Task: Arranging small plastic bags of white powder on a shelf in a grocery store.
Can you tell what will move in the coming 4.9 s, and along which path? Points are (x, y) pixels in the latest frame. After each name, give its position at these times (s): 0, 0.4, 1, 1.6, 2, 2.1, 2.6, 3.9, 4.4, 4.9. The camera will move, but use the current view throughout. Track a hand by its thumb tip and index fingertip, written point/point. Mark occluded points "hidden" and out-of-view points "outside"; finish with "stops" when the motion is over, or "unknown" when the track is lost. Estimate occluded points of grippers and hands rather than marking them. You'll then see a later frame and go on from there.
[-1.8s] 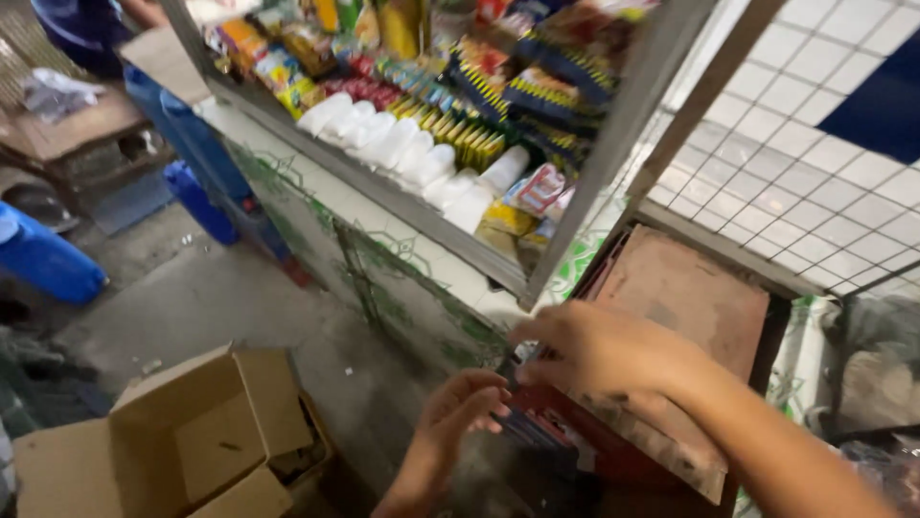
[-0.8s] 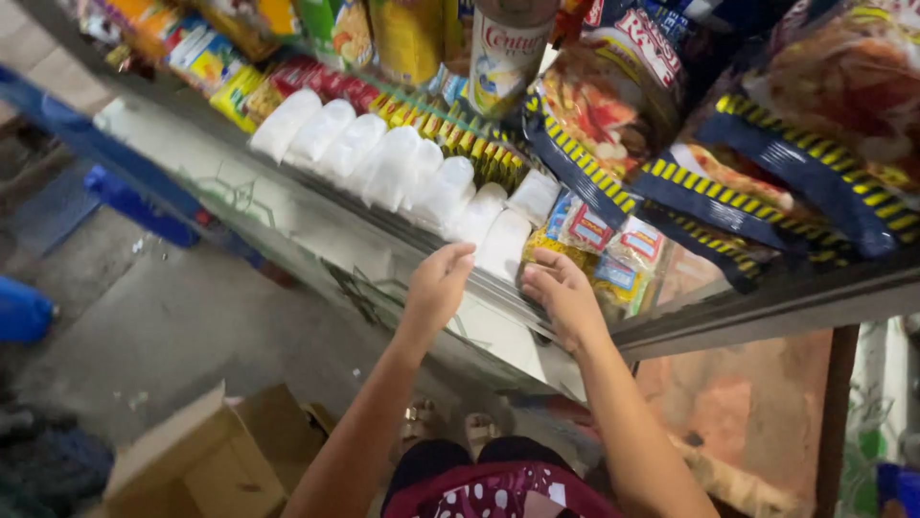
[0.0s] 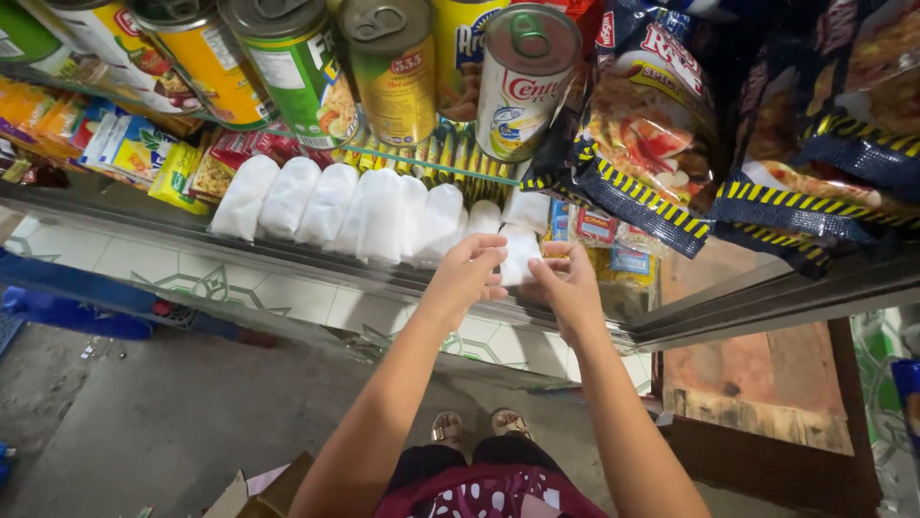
small bag of white powder: (519, 255) (518, 274) (482, 303) (472, 308) (466, 317) (465, 319) (458, 331) (461, 316) (455, 341) (463, 347)
small bag of white powder: (528, 207) (528, 207) (522, 199) (517, 200) (468, 299) (459, 316) (430, 352) (435, 339) (428, 372) (436, 376)
small bag of white powder: (482, 223) (482, 223) (482, 223) (482, 223) (482, 223) (482, 223) (484, 238) (487, 306) (479, 332) (483, 339)
small bag of white powder: hidden hidden hidden hidden (519, 200) (519, 200) (519, 200) (519, 200) (530, 187) (537, 187)
left hand: (502, 253)/(506, 245) (493, 261)/(480, 249) (476, 287)/(489, 264) (463, 289)/(478, 267) (450, 277)/(474, 273) (450, 286)/(465, 275) (419, 322)/(449, 301) (408, 311)/(440, 288) (409, 347)/(437, 320) (421, 350)/(445, 322)
right hand: (531, 265)/(543, 250) (533, 285)/(552, 266) (505, 227)/(536, 201) (529, 214)/(536, 202) (500, 348)/(480, 304) (495, 362)/(475, 315) (485, 236)/(489, 238) (494, 314)/(489, 270) (504, 224)/(530, 198) (528, 211)/(531, 207)

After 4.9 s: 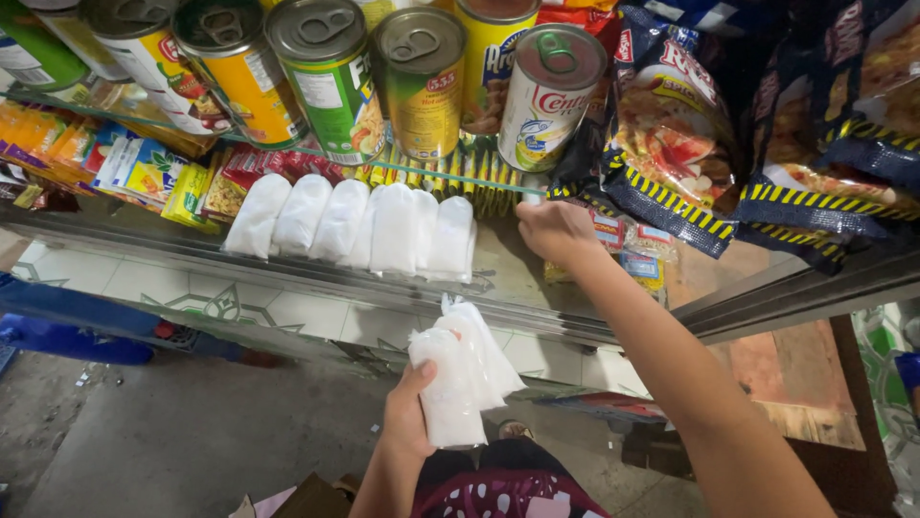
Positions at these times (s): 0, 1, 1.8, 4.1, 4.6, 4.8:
small bag of white powder: (447, 390) (550, 452) outside hidden hidden hidden
small bag of white powder: (533, 197) (636, 395) outside outside outside outside
left hand: (430, 365)/(451, 335) (542, 398)/(572, 403) outside unknown
right hand: (524, 221)/(527, 216) (627, 445)/(635, 426) outside outside outside outside

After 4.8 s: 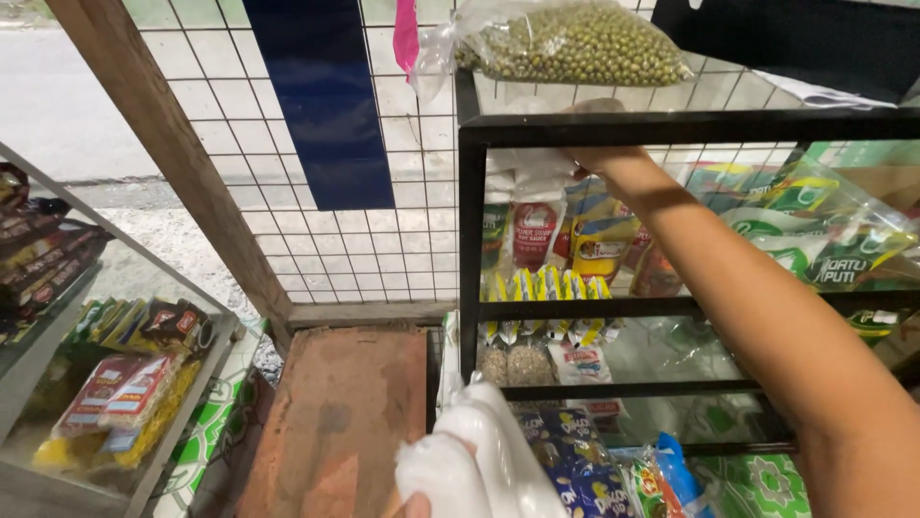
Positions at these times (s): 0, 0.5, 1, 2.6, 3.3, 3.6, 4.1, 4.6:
small bag of white powder: hidden (493, 437) (521, 448) (482, 418) (481, 412) (481, 409) (480, 404) (502, 396)
small bag of white powder: hidden (454, 482) (471, 502) (447, 458) (496, 440) (499, 433) (538, 350) (562, 122)
small bag of white powder: hidden (529, 423) (553, 416) (521, 160) (526, 154) (526, 154) (526, 154) hidden
right hand: (550, 122)/(555, 143) (571, 249)/(560, 240) (550, 409)/(525, 382) (488, 99)/(494, 85) (521, 398)/(508, 366) (511, 432)/(503, 399) (554, 337)/(541, 321) (615, 65)/(592, 78)

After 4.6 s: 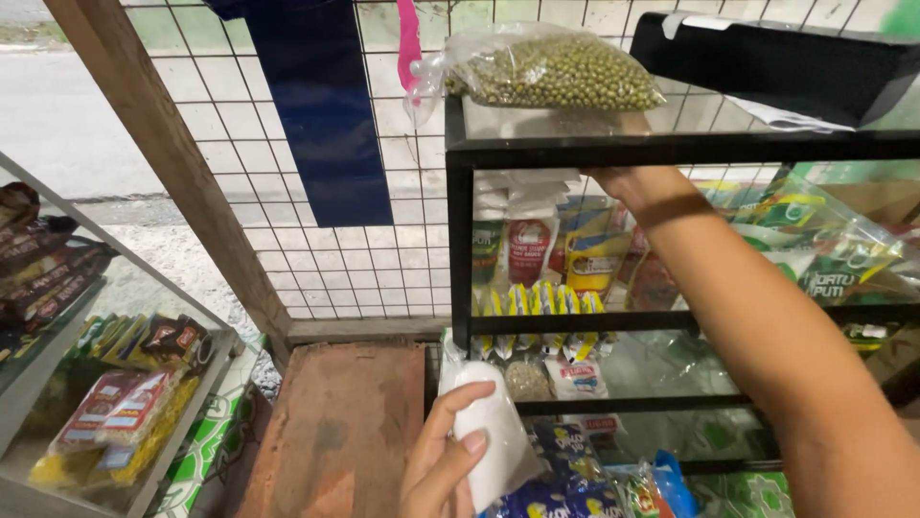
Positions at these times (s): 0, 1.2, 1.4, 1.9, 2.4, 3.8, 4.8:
small bag of white powder: (492, 429) (489, 432) (489, 430) (484, 442) (484, 438) (553, 136) hidden
small bag of white powder: (553, 144) (518, 153) (512, 151) hidden hidden hidden hidden
left hand: (478, 440)/(488, 389) (478, 446)/(492, 402) (477, 443)/(494, 401) (475, 455)/(488, 417) (470, 453)/(486, 411) (509, 366)/(521, 324) (504, 372)/(526, 362)
right hand: (604, 88)/(582, 101) (504, 202)/(510, 185) (496, 198)/(503, 159) (503, 160)/(506, 124) (514, 131)/(515, 104) (558, 134)/(556, 112) (513, 120)/(536, 102)

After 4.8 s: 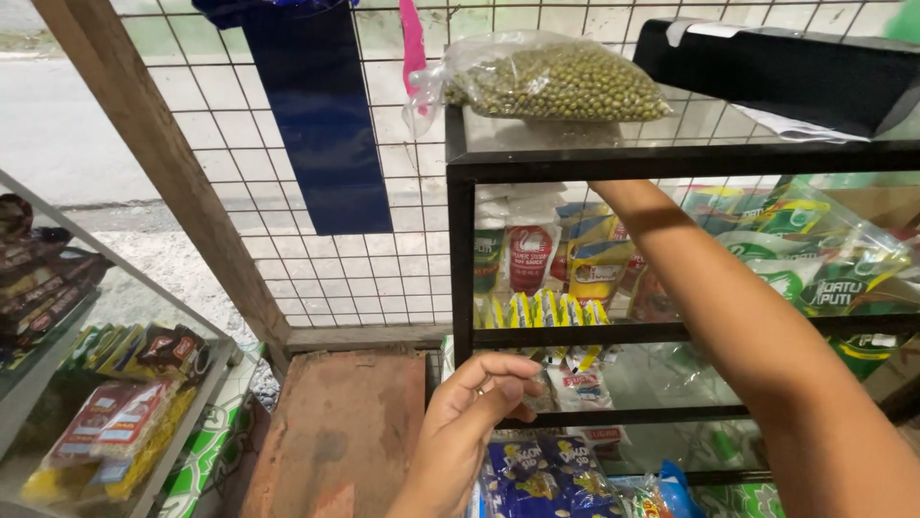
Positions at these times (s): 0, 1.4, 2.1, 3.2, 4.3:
left hand: (512, 381)/(533, 371) outside outside outside outside
right hand: (517, 128)/(540, 111) outside outside outside outside/(6, 477)

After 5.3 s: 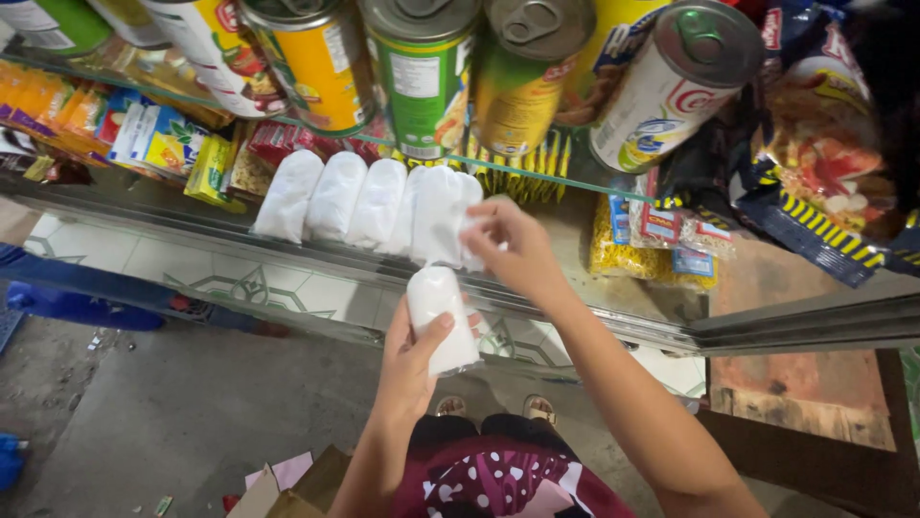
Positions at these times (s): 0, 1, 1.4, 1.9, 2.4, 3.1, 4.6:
small bag of white powder: (441, 319) (411, 316) (421, 301) (439, 290) (426, 313) (442, 325) outside
small bag of white powder: (437, 216) (418, 267) (442, 304) (467, 336) (443, 352) (451, 378) outside
small bag of white powder: hidden (498, 224) (498, 224) (498, 224) (498, 224) (506, 228) outside
left hand: (448, 318)/(441, 283) (413, 308)/(390, 270) (423, 303)/(422, 263) (452, 312)/(463, 274) (437, 334)/(443, 309) (444, 358)/(456, 331) outside
right hand: (463, 241)/(468, 215) (442, 294)/(429, 247) (463, 368)/(456, 346) (470, 351)/(479, 327) (501, 270)/(499, 264) (499, 232)/(525, 211) outside

